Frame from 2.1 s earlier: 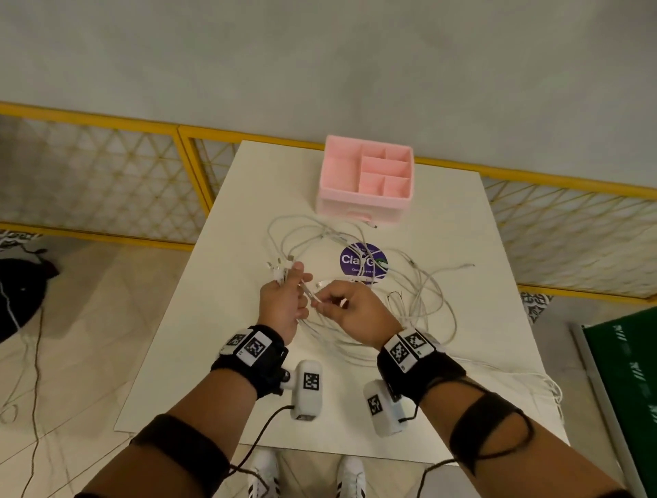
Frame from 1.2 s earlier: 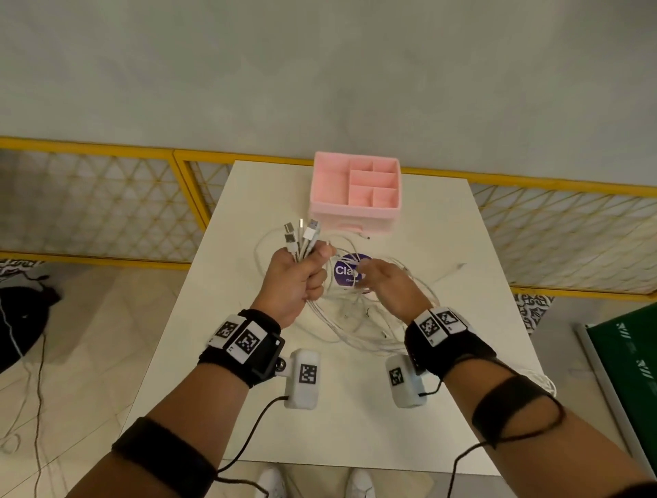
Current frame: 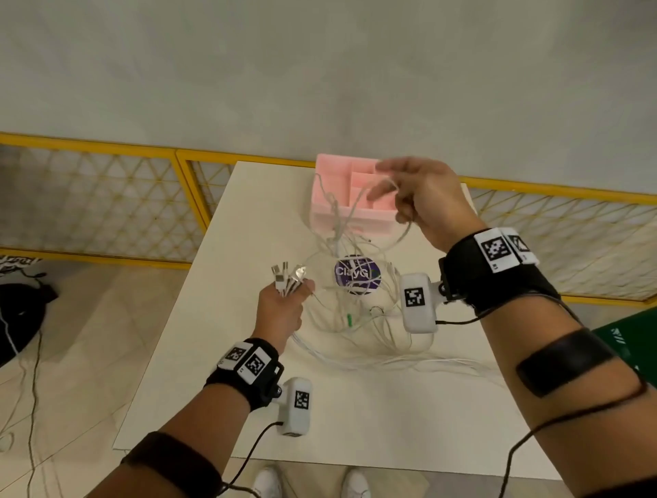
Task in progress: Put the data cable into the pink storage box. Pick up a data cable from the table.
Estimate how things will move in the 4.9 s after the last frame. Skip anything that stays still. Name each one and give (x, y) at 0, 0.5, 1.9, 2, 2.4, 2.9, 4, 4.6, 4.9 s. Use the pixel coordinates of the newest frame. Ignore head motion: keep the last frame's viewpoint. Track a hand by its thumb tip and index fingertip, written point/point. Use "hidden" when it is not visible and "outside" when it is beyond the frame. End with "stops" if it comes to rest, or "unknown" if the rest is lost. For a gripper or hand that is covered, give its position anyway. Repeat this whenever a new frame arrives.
bundle of white data cables: (304, 345) (310, 339) (312, 330) (311, 331) (320, 339) (321, 340) (323, 333) (308, 299) (321, 302)
tangle of white data cables: (351, 262) (341, 281) (348, 268) stops
left hand: (311, 284)/(310, 289) (303, 292)/(309, 284) (297, 263)/(311, 267) (300, 262)/(317, 267) (324, 265)/(335, 281) (322, 265)/(330, 284) (332, 272)/(336, 285) (262, 236)/(273, 251) (221, 233)/(230, 246)
right hand: (401, 190)/(383, 173) (363, 280)/(360, 288) (366, 364)/(369, 367) (369, 364)/(371, 368) (345, 286)/(345, 287) (347, 252)/(346, 247) (323, 253)/(313, 259) (318, 314)/(330, 325) (390, 323)/(412, 334)

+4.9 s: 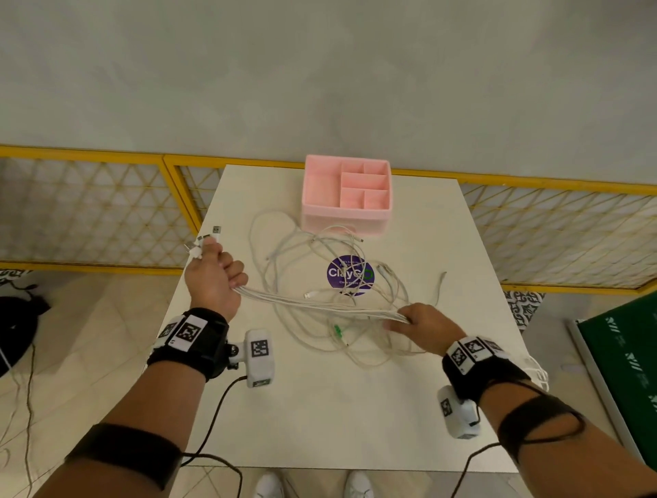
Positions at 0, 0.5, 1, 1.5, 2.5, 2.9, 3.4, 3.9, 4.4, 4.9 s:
bundle of white data cables: (313, 306) (328, 369) (374, 363) (371, 391) (298, 407) (296, 406) (305, 408) (324, 391) (315, 395) (327, 410)
left hand: (209, 240)/(219, 253) (310, 285)/(300, 291) (364, 322)/(366, 330) (360, 314)/(358, 319) (295, 306)/(290, 312) (275, 302)/(269, 309) (295, 301)/(290, 308) (313, 282)/(314, 293) (344, 313)/(341, 317) (331, 321)/(329, 325)
right hand: (384, 324)/(407, 335) (389, 294)/(411, 307) (361, 316)/(381, 326) (372, 360)/(391, 360) (362, 343)/(365, 347) (402, 345)/(416, 349) (366, 339)/(372, 350) (335, 335)/(328, 339) (374, 251)/(361, 262) (434, 166)/(409, 175)

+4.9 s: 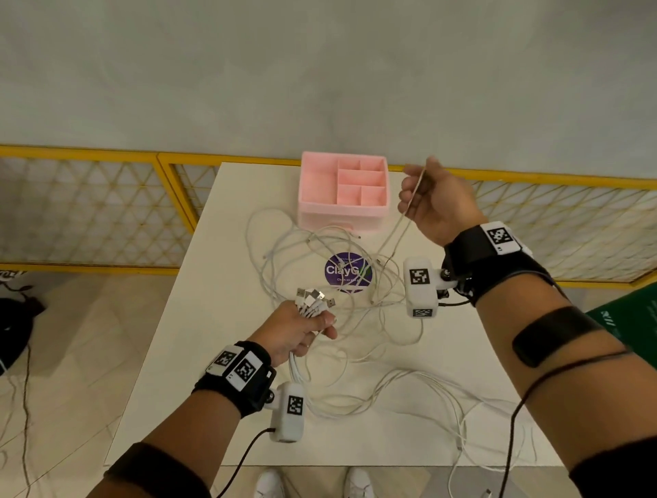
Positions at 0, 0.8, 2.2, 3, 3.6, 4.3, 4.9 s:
bundle of white data cables: (326, 408) (337, 390) (328, 411) (329, 378) (331, 401) (336, 388) (329, 325)
left hand: (330, 319)/(328, 323) (348, 295)/(342, 297) (334, 337)/(328, 334) (323, 283)/(327, 286) (344, 312)/(340, 314) (323, 286)/(327, 291) (297, 210)/(307, 236)
right hand: (431, 161)/(406, 171) (337, 325)/(336, 341) (421, 148)/(414, 117) (332, 317)/(330, 320) (360, 243)/(354, 234) (544, 294)/(549, 299) (293, 311)/(293, 321)

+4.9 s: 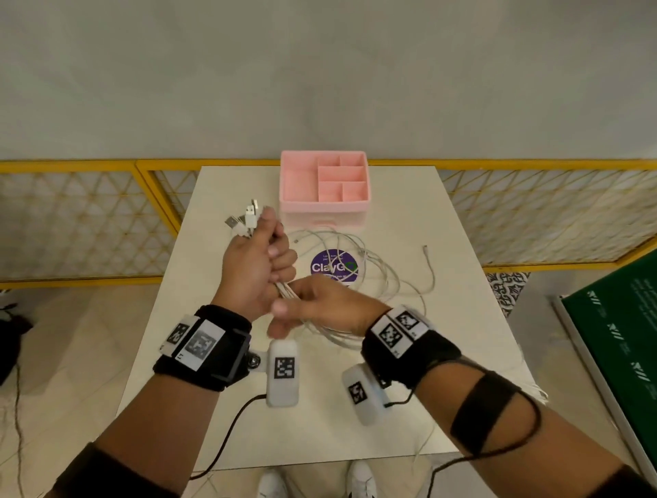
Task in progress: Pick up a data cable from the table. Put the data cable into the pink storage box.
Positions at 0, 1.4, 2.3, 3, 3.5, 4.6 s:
bundle of white data cables: (308, 322) (362, 324) (347, 333) (354, 328) (347, 330) (337, 331)
left hand: (269, 210)/(280, 235) (223, 278)/(231, 293) (224, 258)/(232, 274) (235, 251)/(244, 267) (243, 255)/(252, 271) (260, 288)/(254, 298)
right hand: (272, 311)/(273, 320) (547, 314)/(545, 319) (553, 355)/(559, 364) (537, 360)/(552, 353) (506, 325)/(525, 325) (400, 331)/(413, 341)

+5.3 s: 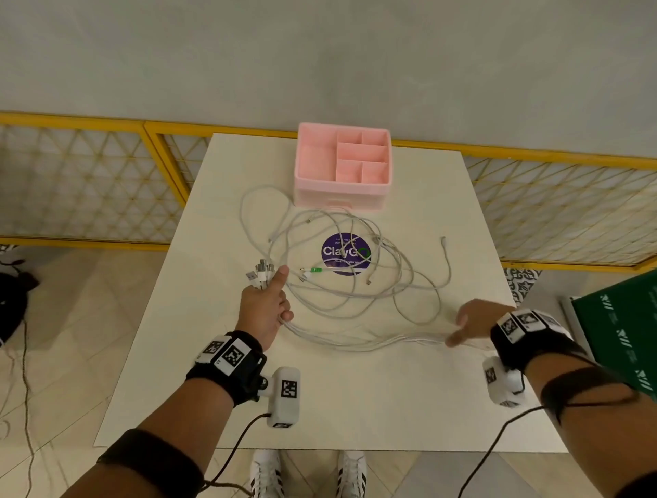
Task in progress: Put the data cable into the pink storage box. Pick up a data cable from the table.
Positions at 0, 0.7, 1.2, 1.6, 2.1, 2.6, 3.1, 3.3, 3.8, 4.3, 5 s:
bundle of white data cables: (349, 344) (329, 351) (336, 340) (350, 333) (358, 320) (317, 291) (317, 306) (317, 304) (329, 322) (329, 340) (330, 354)
tangle of white data cables: (337, 259) (337, 259) (333, 251) (343, 230) (341, 236) (337, 240) (340, 252) (340, 253) (342, 254) (342, 240) (332, 250)
left hand: (287, 270)/(279, 285) (291, 291)/(273, 301) (292, 277)/(277, 287) (303, 265)/(289, 275) (296, 236)/(297, 253) (275, 245)/(282, 251) (263, 260)/(267, 255) (251, 250)/(261, 253) (275, 246)/(275, 252) (329, 252)/(335, 270) (339, 289)/(338, 295)
right hand: (445, 343)/(460, 328) (392, 260)/(399, 252) (406, 237)/(409, 237) (419, 144)/(415, 151) (424, 57)/(410, 66) (342, 269)/(337, 287) (363, 305)/(366, 320) (368, 318)/(370, 334) (431, 282)/(432, 288) (359, 274)/(347, 268) (380, 194)/(376, 196)

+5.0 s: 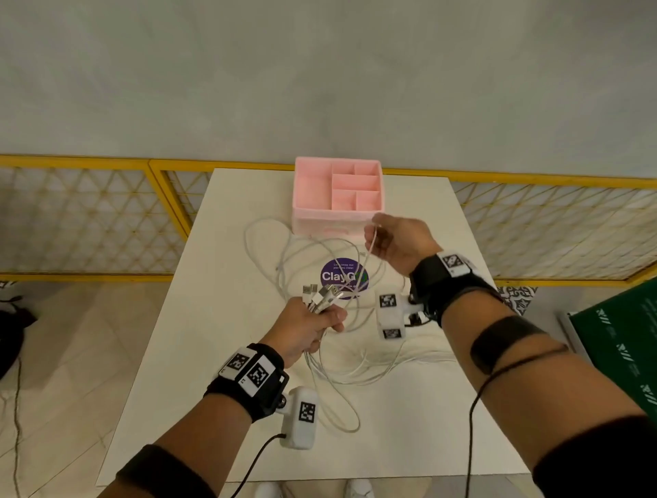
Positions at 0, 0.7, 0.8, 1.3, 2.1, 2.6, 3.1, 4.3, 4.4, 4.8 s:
bundle of white data cables: (334, 378) (335, 375) (335, 376) (329, 369) (310, 332) (343, 333) (389, 330) (319, 383) (316, 383) (324, 372)
tangle of white data cables: (326, 272) (326, 272) (326, 272) (326, 272) (326, 272) (326, 272) (326, 272) (318, 279) (317, 280) (306, 277)
left hand: (340, 313)/(339, 318) (334, 308)/(332, 311) (334, 310)/(332, 316) (308, 298)/(309, 303) (285, 265)/(285, 291) (250, 267)/(254, 289) (288, 280)/(287, 302) (285, 316)/(279, 332) (285, 317)/(278, 332) (290, 296)/(290, 312)
right hand: (374, 221)/(371, 223) (384, 234)/(389, 237) (382, 212)/(382, 220) (448, 183)/(438, 175) (295, 352)/(304, 343) (400, 345)/(427, 356) (539, 302)/(550, 321) (354, 319)/(365, 312) (352, 320)/(362, 314) (355, 276)/(357, 277)

